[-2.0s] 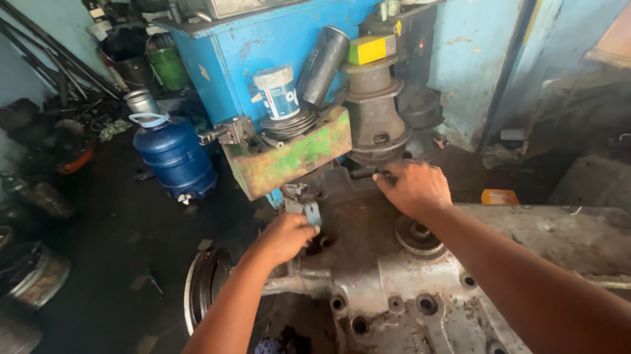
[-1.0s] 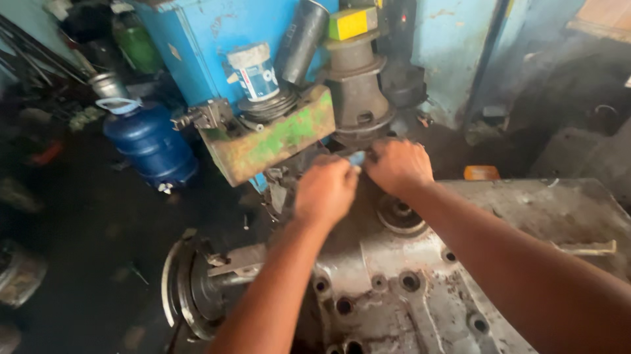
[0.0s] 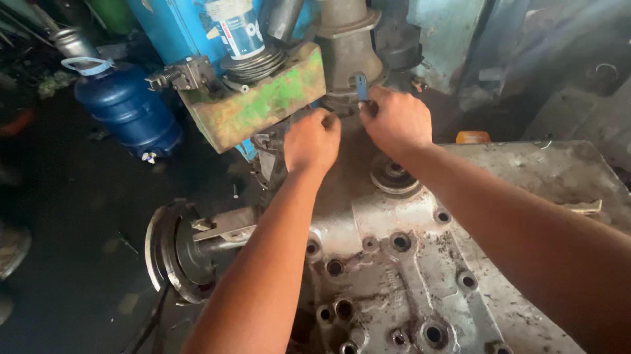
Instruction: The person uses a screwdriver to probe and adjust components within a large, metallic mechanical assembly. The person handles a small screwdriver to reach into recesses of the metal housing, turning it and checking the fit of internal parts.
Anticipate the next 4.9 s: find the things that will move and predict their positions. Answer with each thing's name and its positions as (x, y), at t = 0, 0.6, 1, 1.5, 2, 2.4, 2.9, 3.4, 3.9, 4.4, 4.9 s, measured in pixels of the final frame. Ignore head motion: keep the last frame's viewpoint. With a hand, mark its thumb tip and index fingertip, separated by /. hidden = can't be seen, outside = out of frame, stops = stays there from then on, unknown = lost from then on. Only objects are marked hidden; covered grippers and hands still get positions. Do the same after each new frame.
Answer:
small blue metal scraper blade: (362, 88) (346, 105) (336, 113) (352, 105) (335, 127) (360, 104) (362, 119) (337, 124) (367, 125) (374, 130) (450, 127)
left hand: (334, 118)/(330, 119) (331, 118)/(330, 121) (320, 115)/(318, 116) (329, 125)/(324, 127) (319, 126)/(317, 123) (319, 126)/(316, 124) (317, 126)/(315, 123) (313, 123)/(307, 119) (315, 123)/(306, 120) (315, 125)/(308, 122) (398, 179)/(380, 138)
right hand: (362, 107)/(370, 102) (349, 128)/(352, 119) (341, 137)/(340, 123) (353, 128)/(360, 120) (342, 148)/(348, 138) (361, 125)/(368, 122) (364, 138)/(365, 134) (340, 146)/(344, 140) (368, 150)/(368, 140) (374, 151)/(379, 141) (431, 130)/(424, 141)

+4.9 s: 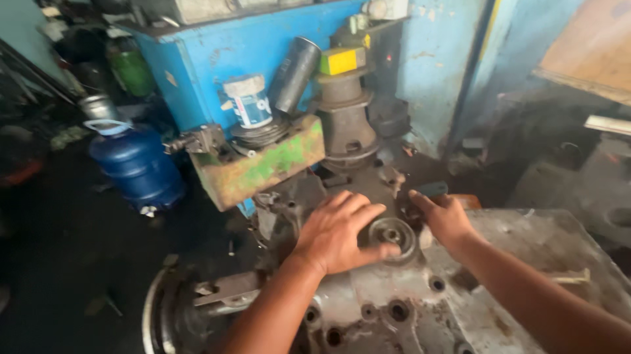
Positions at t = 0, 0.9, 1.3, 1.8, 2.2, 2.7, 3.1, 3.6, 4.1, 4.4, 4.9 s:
small blue metal scraper blade: (432, 191) (428, 196) (431, 191) (423, 181) (416, 173) (426, 186) (425, 178) (420, 174) (411, 167) (390, 164) hidden
left hand: (387, 240)/(370, 202) (409, 264)/(397, 209) (414, 259)/(393, 210) (351, 190)/(335, 183) (348, 193)/(335, 193) (348, 193)/(335, 194) (349, 194)/(336, 194) (348, 197)/(334, 194) (397, 190)/(375, 173) (403, 193)/(386, 175) (396, 176)/(390, 171)
right hand: (415, 193)/(410, 202) (417, 220)/(410, 198) (416, 198)/(415, 205) (410, 191)/(416, 202) (405, 188)/(406, 184) (409, 198)/(409, 201) (411, 190)/(413, 192) (410, 180)/(417, 185) (409, 175)/(412, 169) (395, 170)/(400, 169) (398, 181)/(397, 176)

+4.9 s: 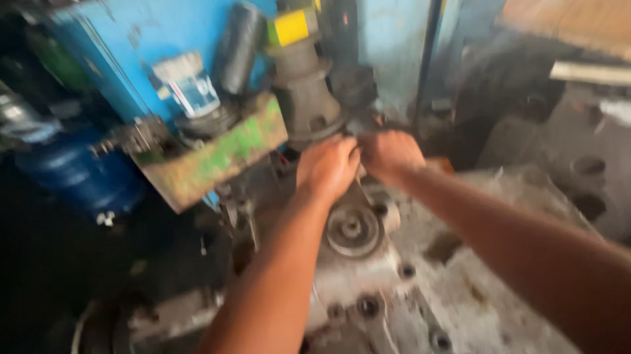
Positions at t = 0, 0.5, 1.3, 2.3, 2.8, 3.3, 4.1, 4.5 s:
small blue metal scraper blade: hidden hidden hidden (346, 134) (347, 123) (359, 127) (381, 134) (390, 135)
left hand: (359, 148)/(353, 143) (363, 152)/(344, 141) (343, 145)/(333, 153) (343, 148)/(333, 158) (341, 149)/(333, 154) (342, 151)/(336, 153) stops
right hand: (363, 152)/(363, 147) (359, 145)/(359, 142) (364, 145)/(362, 141) (351, 146)/(351, 146) (346, 135)/(358, 132) (362, 139)/(371, 138) (374, 145)/(382, 144) (379, 144)/(385, 142)

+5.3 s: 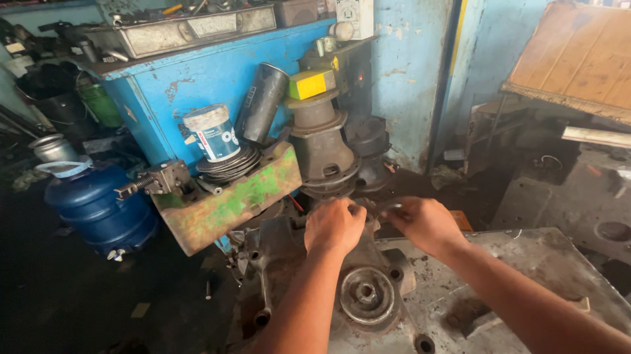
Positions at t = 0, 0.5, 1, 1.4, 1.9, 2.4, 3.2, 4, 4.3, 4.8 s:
small blue metal scraper blade: (390, 206) (385, 214) (390, 222) (394, 227) (387, 222) hidden hidden hidden hidden hidden
right hand: (388, 213)/(394, 208) (384, 220)/(382, 210) (391, 237)/(382, 224) (393, 235)/(396, 228) (386, 228)/(389, 220) (391, 239)/(388, 234) (392, 233)/(389, 218) (381, 230)/(380, 228) (378, 227)/(377, 227) (377, 220)/(380, 222)

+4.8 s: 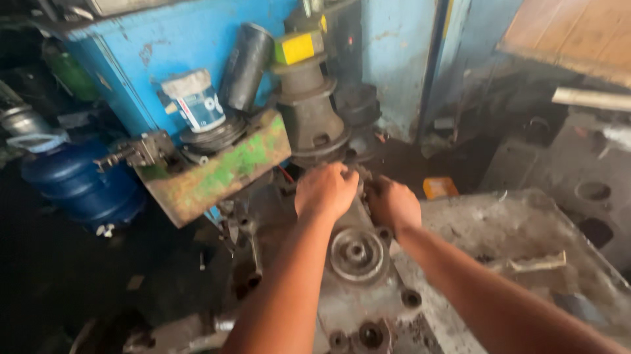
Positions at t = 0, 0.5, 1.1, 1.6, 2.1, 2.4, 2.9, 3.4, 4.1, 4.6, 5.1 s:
left hand: (354, 173)/(345, 170) (359, 169)/(347, 173) (367, 179)/(351, 165) (364, 178)/(350, 171) (349, 166)/(342, 173) stops
right hand: (367, 185)/(370, 186) (360, 197)/(369, 194) (363, 195)/(367, 196) (360, 190)/(369, 193) (365, 197)/(369, 198) (363, 195)/(371, 199) (363, 196)/(364, 198) (364, 183)/(369, 185) (370, 192)/(365, 189) stops

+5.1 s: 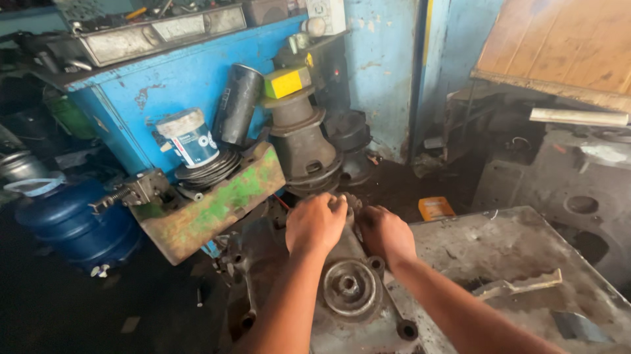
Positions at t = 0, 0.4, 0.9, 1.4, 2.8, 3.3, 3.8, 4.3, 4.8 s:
small blue metal scraper blade: hidden hidden hidden hidden hidden (359, 242) (365, 224) (383, 251) hidden
left hand: (343, 198)/(334, 202) (341, 199)/(332, 204) (342, 199)/(332, 205) (337, 196)/(328, 204) (338, 195)/(331, 202) (319, 184)/(322, 190) (320, 186)/(322, 191) (337, 195)/(333, 199) (338, 197)/(333, 203)
right hand: (359, 217)/(358, 214) (362, 219)/(360, 215) (362, 229)/(357, 223) (362, 231)/(357, 225) (362, 229)/(364, 225) (357, 229)/(349, 222) (367, 224)/(369, 219) (385, 257)/(377, 242) (377, 239)/(378, 232)

